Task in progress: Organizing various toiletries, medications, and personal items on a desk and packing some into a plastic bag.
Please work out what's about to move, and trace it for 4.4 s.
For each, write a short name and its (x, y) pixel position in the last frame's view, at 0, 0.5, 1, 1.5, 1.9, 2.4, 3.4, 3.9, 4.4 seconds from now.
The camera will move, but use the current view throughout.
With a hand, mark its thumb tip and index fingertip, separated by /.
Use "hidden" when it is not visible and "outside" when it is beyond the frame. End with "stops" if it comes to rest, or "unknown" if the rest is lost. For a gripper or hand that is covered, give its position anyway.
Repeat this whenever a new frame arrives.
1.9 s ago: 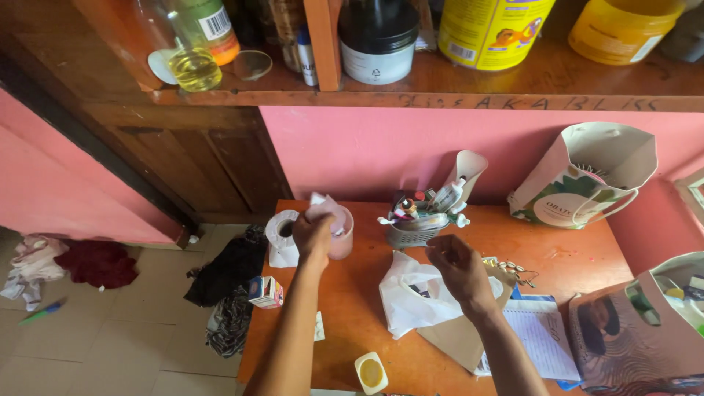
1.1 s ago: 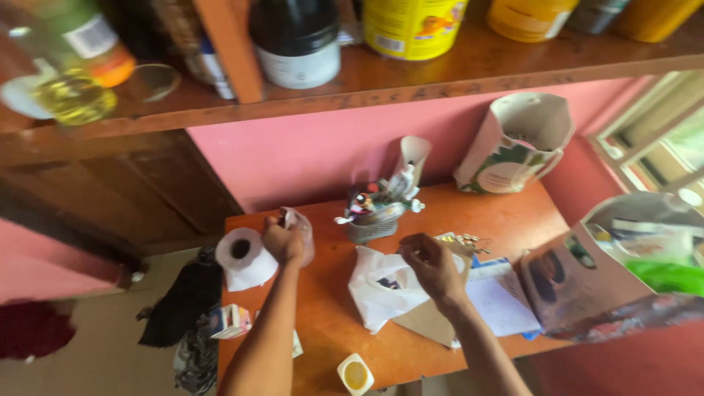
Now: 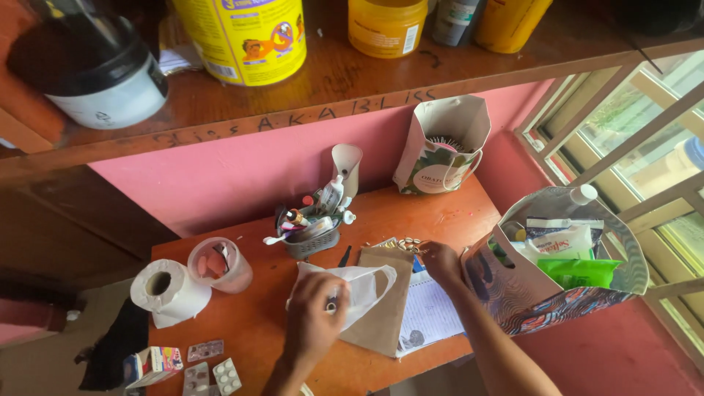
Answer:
white plastic bag: (350, 290) (335, 291) (335, 283) (326, 320) stops
blister pack of yellow capsules: (389, 246) (382, 252) (387, 257) (344, 256) (224, 339) outside outside stops
brown paper envelope: (380, 308) (380, 308) (380, 308) (380, 308) (380, 308) (380, 308) (375, 351) (425, 312) (449, 284)
left hand: (342, 287)/(335, 283) (361, 321)/(362, 308) (373, 297)/(368, 275) (336, 265)/(321, 249) (250, 311)/(234, 292) outside/(183, 389) (346, 380)/(347, 376) (396, 349)/(393, 330) (440, 267)/(439, 256)
right hand: (419, 253)/(420, 248) (388, 250)/(391, 247) (395, 250)/(391, 247) (367, 251)/(369, 252) (293, 296)/(288, 292) (246, 347)/(244, 344) (389, 329)/(406, 322) (447, 307)/(449, 307) (516, 280)/(557, 233)

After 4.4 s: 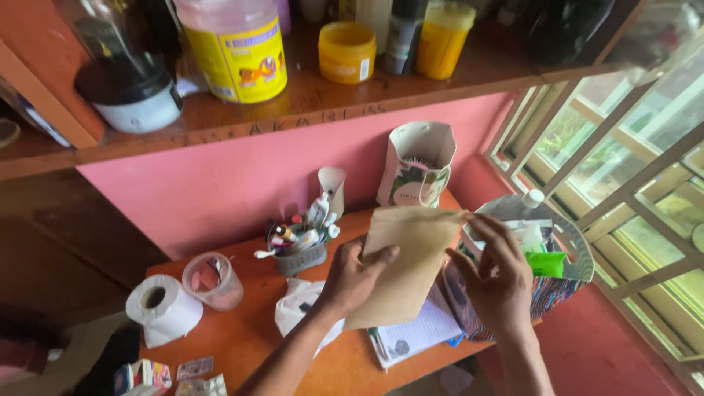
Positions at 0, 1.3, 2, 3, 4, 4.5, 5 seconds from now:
stack of notebooks with a lined spiral pad: (418, 330) (418, 330) (418, 330) (418, 330) (408, 320) (400, 332) (398, 333)
left hand: (395, 249)/(397, 243) (522, 20)/outside (488, 35)/outside (431, 185)/(432, 129) (386, 332)/(375, 303) (381, 325)/(355, 300) (387, 324)/(366, 323)

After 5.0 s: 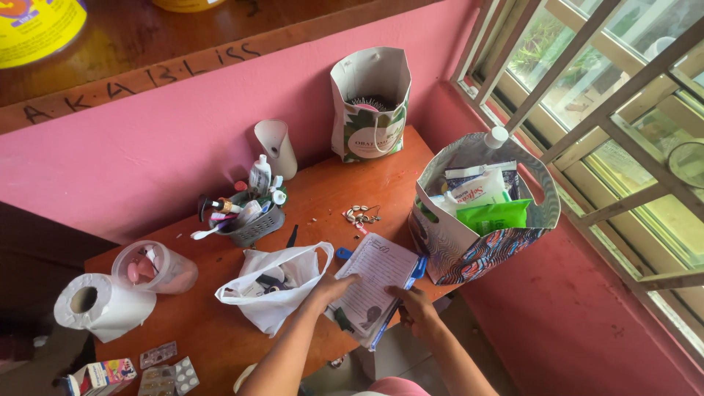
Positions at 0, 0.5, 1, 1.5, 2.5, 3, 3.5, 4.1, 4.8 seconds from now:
stack of notebooks with a lined spiral pad: (374, 286) (382, 291) (416, 305) (460, 280) (519, 133) outside hidden hidden hidden
blue wide-tooth comb: (344, 254) (366, 252) (380, 250) (376, 271) hidden hidden hidden hidden hidden
left hand: (361, 279)/(341, 278) (357, 252)/(370, 280) (354, 253)/(368, 258) (353, 257)/(350, 249) (408, 141)/(411, 96) (486, 64)/outside unknown
right hand: (390, 288)/(395, 294) (397, 284)/(397, 272) (442, 292)/(438, 283) (488, 261)/(486, 240) unknown

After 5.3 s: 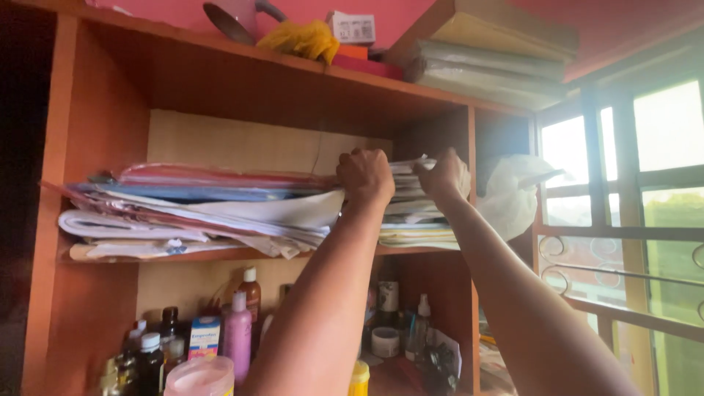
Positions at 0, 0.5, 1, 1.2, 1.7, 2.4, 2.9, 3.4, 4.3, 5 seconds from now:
stack of notebooks with a lined spiral pad: (409, 171) (396, 161) hidden hidden hidden hidden hidden hidden hidden hidden
left hand: (377, 166)/(374, 167) (417, 318)/(422, 283) outside outside outside outside outside outside outside outside
right hand: (412, 169)/(439, 165) (435, 284)/(435, 281) outside outside outside outside outside outside outside outside

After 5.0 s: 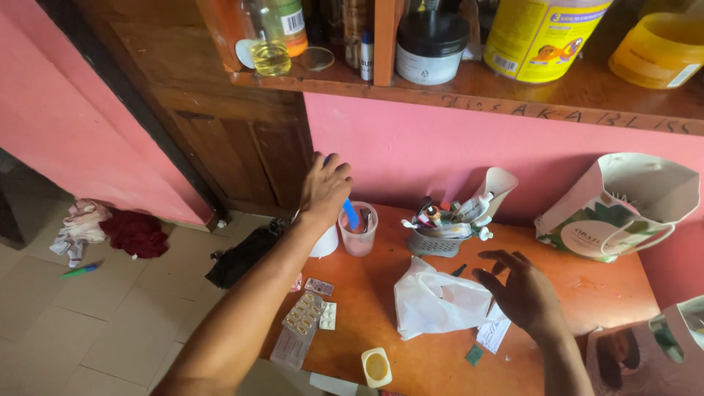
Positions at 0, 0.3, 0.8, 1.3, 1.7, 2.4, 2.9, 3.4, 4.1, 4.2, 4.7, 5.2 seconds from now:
blue wide-tooth comb: (349, 211) (356, 218) (352, 198) (399, 213) stops
loose sheet of lined notepaper: (494, 329) (494, 329) (494, 329) (494, 329) (509, 313) (581, 302) (598, 286) (522, 256) (559, 265) (558, 267) (545, 251) (564, 276)
left hand: (339, 197)/(340, 186) (344, 204)/(344, 198) (372, 223)/(369, 210) (535, 286)/(544, 282) (519, 353)/(521, 353) (574, 320)/(547, 301) (535, 258)/(541, 266) (495, 235)/(512, 252) (496, 227)/(499, 222) (491, 220)/(492, 223) (482, 200)/(489, 218) (479, 234)/(503, 223)
right hand: (476, 275)/(483, 257) (486, 280)/(491, 263) (503, 284)/(509, 269) (549, 291)/(545, 283) (498, 326)/(506, 328) (550, 327)/(549, 332) (551, 306)/(557, 290) (513, 302)/(548, 246) (590, 304)/(575, 286) (577, 319)/(575, 317) (552, 289)/(561, 261) (570, 269)/(566, 258)

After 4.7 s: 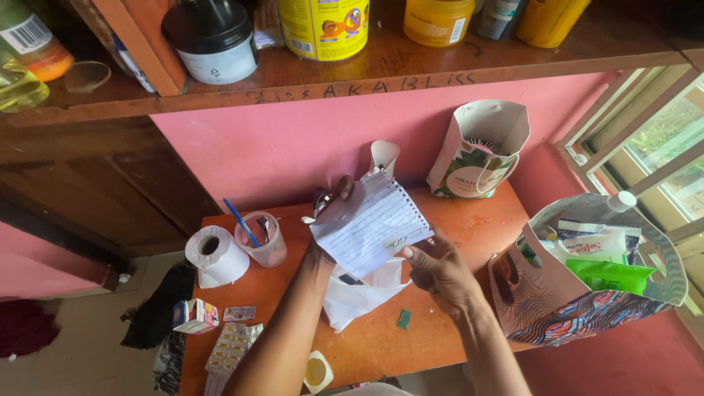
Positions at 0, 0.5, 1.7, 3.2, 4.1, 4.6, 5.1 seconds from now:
loose sheet of lined notepaper: (371, 225) (383, 247) (395, 245) (367, 240) (363, 263) hidden hidden
left hand: (326, 185)/(340, 200) (324, 223)/(349, 203) (366, 262)/(368, 229) (350, 226)/(352, 216) (350, 252)/(343, 256) (352, 245)/(348, 255) (360, 252)/(350, 239)
right hand: (408, 252)/(415, 221) (419, 228)/(415, 218) (432, 200)/(429, 193) (403, 269)/(376, 244) (378, 279)/(376, 279) (340, 288)/(341, 288) (427, 260)/(425, 255)

